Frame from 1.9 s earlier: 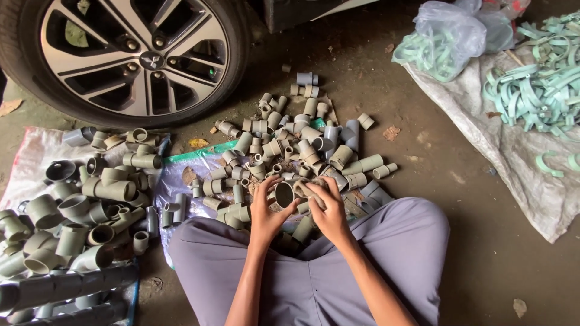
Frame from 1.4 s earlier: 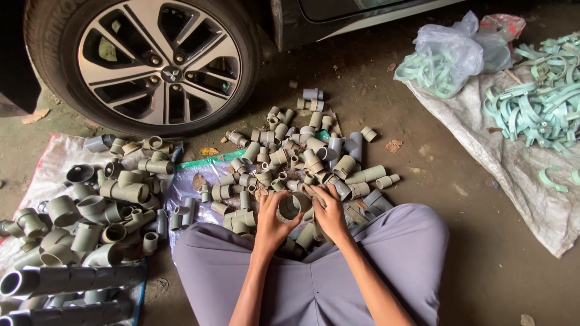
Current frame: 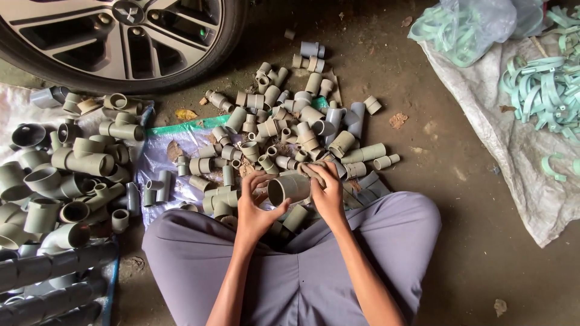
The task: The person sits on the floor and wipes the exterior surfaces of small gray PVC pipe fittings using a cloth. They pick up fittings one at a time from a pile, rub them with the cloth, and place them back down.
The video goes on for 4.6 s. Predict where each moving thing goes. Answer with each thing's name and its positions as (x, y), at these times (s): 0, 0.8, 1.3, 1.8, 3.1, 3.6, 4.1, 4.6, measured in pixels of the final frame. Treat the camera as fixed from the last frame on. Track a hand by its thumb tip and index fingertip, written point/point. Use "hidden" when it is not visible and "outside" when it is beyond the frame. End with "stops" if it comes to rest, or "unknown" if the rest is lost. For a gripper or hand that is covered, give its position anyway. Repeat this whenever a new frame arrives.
gray PVC pipe coupling: (289, 189) (296, 185) (294, 178) (298, 180) (266, 181) (268, 184) (272, 184) (278, 191)
brown wiping cloth: (315, 174) (306, 210) (306, 206) (312, 198) (309, 177) (306, 177) (307, 190) (325, 179)
left hand: (291, 203)/(264, 173) (245, 202)/(223, 166) (187, 279)/(146, 267) (283, 193)/(261, 164) (277, 186)/(248, 168) (287, 194)/(254, 168) (284, 194)/(254, 166) (287, 204)/(267, 170)
right hand: (315, 179)/(306, 167) (308, 186)/(317, 164) (302, 184)/(313, 162) (302, 183)/(318, 160) (306, 182)/(295, 181) (306, 180)/(294, 183) (306, 187)/(296, 193) (321, 173)/(309, 175)

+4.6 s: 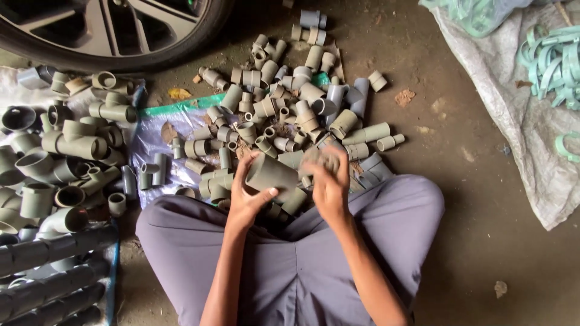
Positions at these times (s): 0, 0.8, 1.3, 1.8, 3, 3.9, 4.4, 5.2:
gray PVC pipe coupling: (271, 176) (277, 190) (278, 192) (274, 192) (271, 178) (274, 178) (265, 169) (258, 164)
brown wiping cloth: (320, 163) (315, 168) (319, 166) (312, 170) (290, 185) (302, 186) (303, 178) (298, 194)
left hand: (280, 190)/(259, 153) (280, 203)/(273, 163) (277, 200)/(271, 162) (276, 198)/(270, 163) (275, 187)/(250, 144) (275, 185)/(255, 146) (272, 172)/(241, 144) (242, 163)/(250, 154)
right hand: (316, 157)/(303, 159) (313, 169)/(296, 173) (313, 169)/(297, 170) (309, 172)/(293, 171) (288, 194)/(280, 168) (296, 178)/(290, 171) (296, 174)/(291, 179) (300, 164)/(295, 156)

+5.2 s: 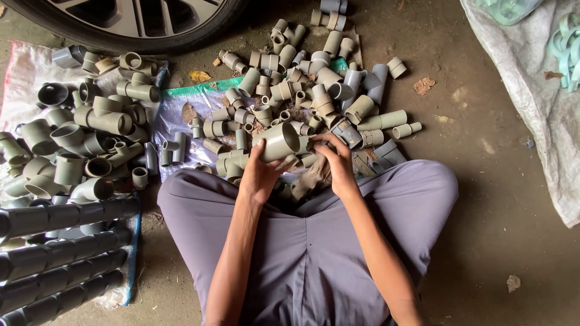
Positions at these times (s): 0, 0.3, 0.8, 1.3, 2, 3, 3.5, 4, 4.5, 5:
brown wiping cloth: (314, 172) (321, 161) (290, 172) (296, 162) (312, 161) (300, 161) (297, 160) (292, 167) (305, 151) (331, 138)
left hand: (261, 139)/(269, 134) (262, 141)/(273, 142) (260, 143)/(284, 144) (259, 146)/(288, 148) (262, 138)/(269, 138) (268, 140)/(259, 136) (259, 142)/(261, 150) (274, 145)/(264, 149) (298, 159)/(268, 147) (295, 166)/(268, 150)
right hand: (316, 143)/(312, 135) (311, 159)/(306, 156) (286, 172)/(285, 168) (292, 160)/(292, 158) (307, 147)/(308, 150) (294, 156)/(295, 153) (296, 153)/(296, 151) (289, 158)/(291, 159) (311, 152)/(306, 148) (332, 145)/(328, 143)

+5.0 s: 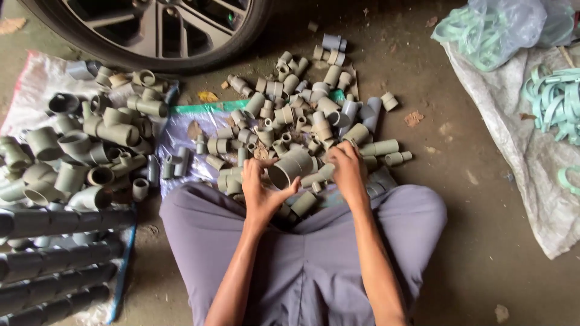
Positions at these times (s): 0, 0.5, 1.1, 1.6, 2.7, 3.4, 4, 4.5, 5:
gray PVC pipe coupling: (291, 168) (287, 176) (266, 180) (268, 178) (260, 166) (259, 169) (267, 172) (266, 170) (276, 174)
brown wiping cloth: (333, 160) (312, 175) (288, 204) (283, 175) (294, 175) (303, 181) (290, 200) (290, 197) (332, 158)
left hand: (300, 183)/(277, 167) (297, 194)/(283, 162) (242, 165)/(259, 148) (244, 163)/(256, 148) (255, 158)/(242, 141) (277, 169)/(249, 149) (290, 178)/(260, 147) (286, 178)/(260, 148) (300, 190)/(273, 150)
right hand: (334, 167)/(331, 164) (310, 170)/(309, 176) (300, 179)/(301, 180) (283, 176)/(275, 178) (304, 176)/(296, 178) (306, 180)/(295, 181) (304, 177)/(293, 179) (303, 170)/(293, 169) (312, 179)/(302, 182)

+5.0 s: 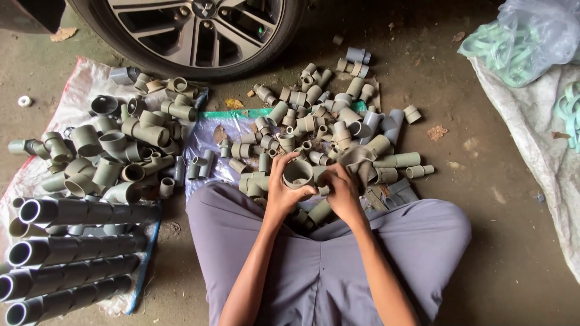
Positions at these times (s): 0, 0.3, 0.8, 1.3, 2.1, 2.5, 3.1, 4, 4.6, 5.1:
brown wiping cloth: (353, 165) (311, 214) (329, 177) (330, 183) (325, 186) (332, 178) (332, 176) (331, 181) (337, 176) (359, 167)
left hand: (321, 193)/(297, 153) (321, 192)/(297, 153) (326, 187)/(293, 150) (329, 190)/(300, 151) (323, 186)/(293, 149) (328, 190)/(300, 152) (323, 186)/(294, 151) (325, 177)/(298, 145) (310, 173)/(297, 147) (299, 169)/(297, 150)
right hand: (333, 185)/(323, 186) (326, 185)/(320, 189) (333, 171)/(330, 178) (326, 179)/(324, 186) (333, 182)/(329, 188) (331, 177)/(332, 191) (332, 175)/(334, 188) (334, 180)/(332, 184) (336, 175)/(331, 182) (345, 179)/(331, 179)

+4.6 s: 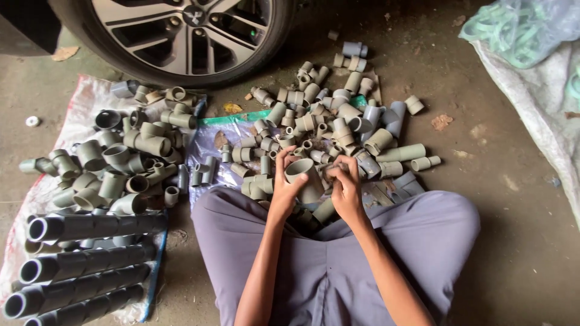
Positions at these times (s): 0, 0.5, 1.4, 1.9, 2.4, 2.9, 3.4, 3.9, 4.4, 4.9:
gray PVC pipe coupling: (304, 179) (305, 182) (294, 179) (299, 183) (278, 172) (279, 172) (280, 175) (279, 177) (289, 179) (290, 178)
brown wiping cloth: (334, 174) (356, 164) (313, 204) (321, 198) (319, 190) (321, 186) (311, 193) (316, 197) (315, 192) (315, 188)
left hand: (305, 173)/(292, 147) (293, 169)/(292, 150) (282, 163)/(278, 152) (292, 167)/(286, 153) (254, 165)/(277, 160) (251, 165)/(275, 158) (253, 165)/(280, 155) (249, 168)/(272, 153) (272, 168)/(282, 161) (274, 164)/(281, 161)
right hand: (334, 173)/(329, 180) (343, 177)/(327, 178) (315, 190)/(303, 187) (321, 190)/(311, 192) (320, 182)/(326, 169) (312, 189)/(319, 172) (318, 191)/(317, 187) (312, 197)/(315, 189) (311, 185)/(307, 184) (310, 184)/(306, 186)

